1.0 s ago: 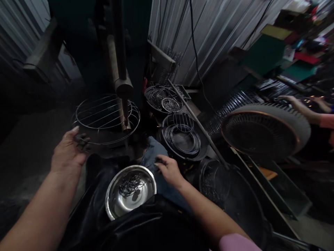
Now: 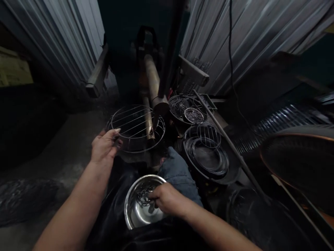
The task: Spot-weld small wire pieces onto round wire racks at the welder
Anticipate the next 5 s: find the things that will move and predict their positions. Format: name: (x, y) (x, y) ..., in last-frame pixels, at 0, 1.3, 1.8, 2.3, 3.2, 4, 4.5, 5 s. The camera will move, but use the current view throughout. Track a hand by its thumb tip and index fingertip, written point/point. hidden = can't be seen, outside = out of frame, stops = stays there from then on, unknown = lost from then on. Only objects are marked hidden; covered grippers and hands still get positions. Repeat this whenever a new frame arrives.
round wire rack: (136, 128) (140, 131) (142, 127) (144, 127) (142, 123) stops
small bent wire piece: (149, 197) (178, 175) (184, 171) (181, 171) (154, 138) (151, 134) (157, 137) (150, 139)
left hand: (120, 130)/(110, 131) (126, 135)/(116, 136) (128, 133)/(118, 134) (130, 132)/(120, 133) (131, 129)/(122, 127) (130, 124)/(120, 125) (130, 122)/(121, 122) (132, 128)/(123, 126)
right hand: (156, 198)/(150, 203) (176, 176)/(180, 175) (181, 173)/(184, 173) (180, 171)/(178, 170) (155, 141)/(154, 142) (154, 134)/(153, 136) (161, 138)/(159, 138) (152, 140)/(150, 141)

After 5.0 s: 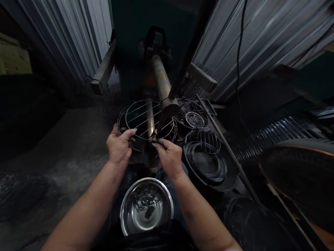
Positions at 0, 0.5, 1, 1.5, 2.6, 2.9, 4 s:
small bent wire piece: hidden hidden hidden hidden (187, 189) (188, 189) (153, 142)
left hand: (136, 129)/(126, 126) (137, 128)/(126, 125) (137, 124)/(126, 124) (135, 126)/(124, 126) (130, 132)/(118, 128) (131, 133)/(119, 132) (136, 133)/(123, 131)
right hand: (155, 143)/(153, 144) (156, 144)/(154, 143) (157, 140)/(155, 140) (158, 148)/(155, 145) (185, 192)/(184, 191) (188, 193)/(188, 188) (153, 144)/(150, 143)

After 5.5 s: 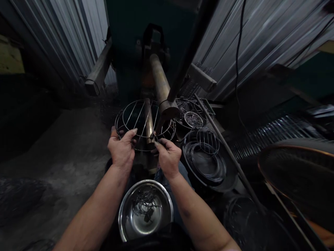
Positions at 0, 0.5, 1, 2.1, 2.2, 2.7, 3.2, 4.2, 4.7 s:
small bent wire piece: hidden hidden hidden (146, 196) (149, 165) (151, 149) (154, 144) stops
left hand: (137, 129)/(124, 130) (137, 132)/(124, 133) (137, 128)/(123, 127) (128, 126)/(117, 126) (127, 125)/(117, 126) (126, 132)/(118, 131) (131, 130)/(122, 129) (132, 125)/(123, 125) (132, 125)/(123, 125)
right hand: (156, 142)/(155, 143) (156, 145)/(155, 146) (156, 140)/(155, 142) (149, 198)/(142, 199) (151, 168)/(147, 166) (151, 149)/(151, 149) (154, 145)/(154, 145) (156, 144)/(155, 142) (158, 146)/(157, 143)

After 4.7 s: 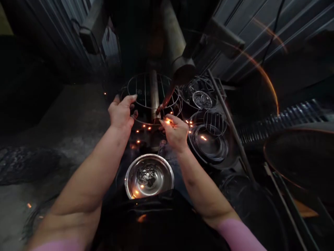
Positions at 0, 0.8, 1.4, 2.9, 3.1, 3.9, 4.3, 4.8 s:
round wire rack: (151, 98) (146, 103) (146, 103) (148, 98) (147, 96) (149, 97) stops
small bent wire piece: hidden (153, 170) (180, 150) (160, 118) (159, 116) (160, 118) (160, 114) (161, 113)
left hand: (135, 96)/(126, 96) (132, 105)/(120, 104) (134, 108)/(123, 107) (139, 106)/(128, 104) (137, 104)/(126, 103) (138, 103)/(127, 103) (139, 100)/(128, 101) (140, 100)/(127, 100)
right hand: (163, 120)/(162, 118) (158, 174)/(151, 175) (178, 155)/(178, 146) (161, 120)/(157, 119) (160, 119)/(157, 119) (160, 120)/(159, 120) (160, 116)/(159, 118) (162, 115)/(161, 116)

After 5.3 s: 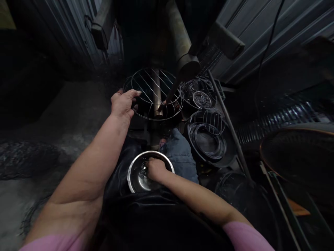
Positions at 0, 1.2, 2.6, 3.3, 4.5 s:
round wire rack: hidden (154, 93) (154, 94) (145, 97) (151, 93)
right hand: (150, 171)/(148, 169) (163, 114)/(160, 114) (166, 109)/(164, 112) (152, 170)/(147, 169) (164, 115)/(163, 115)

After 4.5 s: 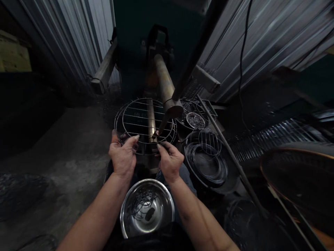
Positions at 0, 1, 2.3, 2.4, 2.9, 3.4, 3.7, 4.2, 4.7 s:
small bent wire piece: hidden hidden (147, 200) (148, 187) (156, 147) (153, 149) (154, 152) (158, 143) (158, 140)
left hand: (139, 135)/(127, 132) (139, 128)/(127, 127) (133, 123)/(124, 121) (134, 124)/(125, 123) (136, 135)/(126, 130) (135, 134)/(126, 130) (135, 136)/(124, 130) (135, 132)/(125, 128) (135, 128)/(125, 126)
right hand: (159, 145)/(158, 144) (158, 142)/(157, 142) (153, 203)/(146, 204) (153, 189)/(146, 190) (157, 149)/(155, 148) (153, 151)/(151, 149) (154, 154)/(152, 154) (158, 145)/(156, 144) (158, 142)/(157, 141)

